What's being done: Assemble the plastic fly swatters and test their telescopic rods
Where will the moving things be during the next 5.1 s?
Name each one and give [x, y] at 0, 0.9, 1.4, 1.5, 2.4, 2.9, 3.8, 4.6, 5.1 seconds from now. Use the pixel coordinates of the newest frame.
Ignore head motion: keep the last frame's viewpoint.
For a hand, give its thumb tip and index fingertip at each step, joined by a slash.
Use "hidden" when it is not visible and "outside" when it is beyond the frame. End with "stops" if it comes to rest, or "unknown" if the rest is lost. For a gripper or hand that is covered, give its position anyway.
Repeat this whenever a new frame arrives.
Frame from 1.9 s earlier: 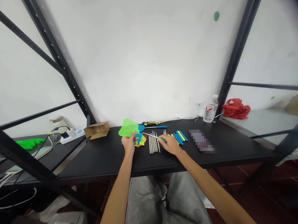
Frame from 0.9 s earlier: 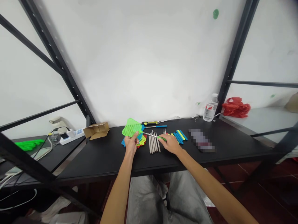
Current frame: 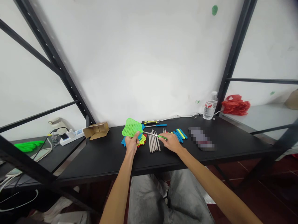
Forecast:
green swatter head: [131, 128] [133, 129] [134, 129] [134, 129] [131, 128] [133, 129] [138, 126] [138, 129] [139, 128]
telescopic rod with green handle: [156, 135] [157, 136] [157, 136] [157, 136] [156, 135] [157, 135] [155, 124] stops
left hand: [140, 133]/[138, 135] [142, 133]/[140, 134] [143, 134]/[141, 132] [143, 134]/[141, 133] [140, 132]/[138, 134] [142, 133]/[140, 132] [137, 132]/[137, 132] [139, 134]/[139, 134] [139, 142]/[137, 138]
right hand: [160, 137]/[158, 136] [160, 137]/[158, 137] [160, 137]/[159, 138] [161, 137]/[159, 138] [159, 137]/[157, 136] [161, 136]/[159, 138] [161, 122]/[160, 123] [162, 124]/[161, 123] [171, 129]/[168, 129]

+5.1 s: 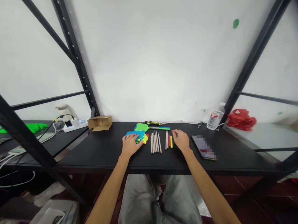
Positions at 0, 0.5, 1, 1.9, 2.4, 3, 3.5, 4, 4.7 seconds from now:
blue handle grip: hidden hidden hidden hidden [174, 132] [164, 137] [164, 138] [165, 137] [164, 135]
left hand: [142, 140]/[140, 136] [141, 140]/[140, 137] [146, 138]/[146, 136] unknown
right hand: [174, 133]/[172, 133] [182, 134]/[179, 133] [181, 137]/[179, 138] [177, 138]/[178, 138] [175, 131]/[175, 131] [163, 137]/[160, 135] [163, 138]/[160, 136] [163, 137]/[160, 135] [164, 137]/[162, 134]

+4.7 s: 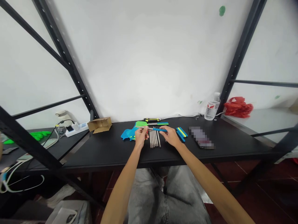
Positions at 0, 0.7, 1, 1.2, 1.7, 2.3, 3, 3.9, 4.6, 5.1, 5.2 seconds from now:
silver telescopic rod: [146, 128] [144, 127] [144, 127] [144, 127] [145, 128] [144, 127] [145, 128] [154, 125] [153, 125] [151, 129] [150, 130]
blue swatter head: [129, 133] [129, 133] [129, 133] [129, 133] [129, 133] [129, 133] [129, 133] [133, 132] [132, 122] [129, 125] [130, 125]
left hand: [147, 127]/[148, 128] [144, 125]/[146, 127] [145, 126]/[146, 128] [145, 126]/[147, 128] [146, 127]/[148, 128] [145, 126]/[147, 127] [147, 127]/[149, 128] [140, 135]/[137, 131] [134, 128]/[134, 130] [136, 124]/[136, 125] [137, 124]/[137, 125]

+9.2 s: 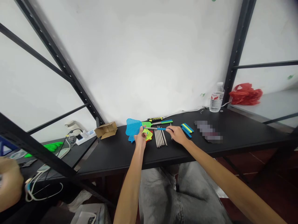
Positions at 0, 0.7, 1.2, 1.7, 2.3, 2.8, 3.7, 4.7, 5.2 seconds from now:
blue handle grip: [164, 129] [163, 130] [165, 120] [164, 122] [163, 123] [167, 121] stops
silver telescopic rod: [151, 128] [149, 129] [152, 120] [153, 124] stops
blue swatter head: [134, 128] [132, 128] [138, 118] [141, 126] stops
yellow handle grip: hidden hidden [175, 135] [175, 135] [175, 135] [175, 135] [175, 129] stops
silver telescopic rod: hidden hidden [171, 133] [171, 133] [171, 133] [171, 133] [171, 133] [171, 132] [160, 120]
left hand: [142, 126]/[144, 128] [141, 127]/[141, 129] [142, 134]/[140, 131] [146, 139]/[143, 135] [146, 139]/[143, 136] [158, 138]/[157, 139] [157, 140]/[154, 142] [173, 138]/[169, 134] [161, 128]/[163, 130]
right hand: [166, 129]/[165, 131] [164, 131]/[163, 130] [166, 121]/[166, 120] [165, 121]/[165, 120] [166, 121]/[166, 120] [174, 129]/[176, 130] [176, 130]/[178, 131] [173, 131]/[176, 130] [174, 129]/[177, 130]

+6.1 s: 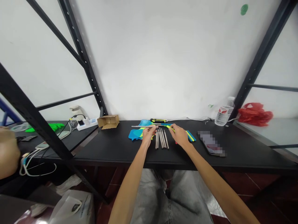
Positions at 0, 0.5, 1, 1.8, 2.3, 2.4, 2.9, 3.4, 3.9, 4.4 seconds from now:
yellow handle grip: [172, 128] [167, 132] [168, 133] [169, 131] [170, 131] [169, 131] [171, 130] [171, 130] [172, 130] [173, 128]
silver telescopic rod: [145, 126] [147, 128] [150, 129] [154, 128] [156, 128] [156, 128] [161, 125] [161, 125] [162, 125] [164, 122]
yellow swatter head: [146, 132] [146, 132] [146, 132] [146, 132] [146, 132] [146, 132] [146, 132] [151, 131] [150, 127] [149, 119]
left hand: [155, 126]/[155, 126] [160, 130]/[159, 129] [163, 132]/[162, 131] [156, 126]/[156, 127] [155, 126]/[156, 129] [155, 126]/[157, 129] [150, 139]/[149, 135] [148, 139]/[148, 135] [146, 130]/[146, 130] [143, 123]/[141, 125]
right hand: [170, 128]/[171, 128] [166, 132]/[165, 132] [165, 132]/[164, 132] [167, 131]/[166, 131] [168, 131]/[167, 131] [168, 131]/[166, 132] [170, 129]/[168, 129] [170, 128]/[168, 129] [171, 128]/[169, 129] [173, 127]/[170, 128]

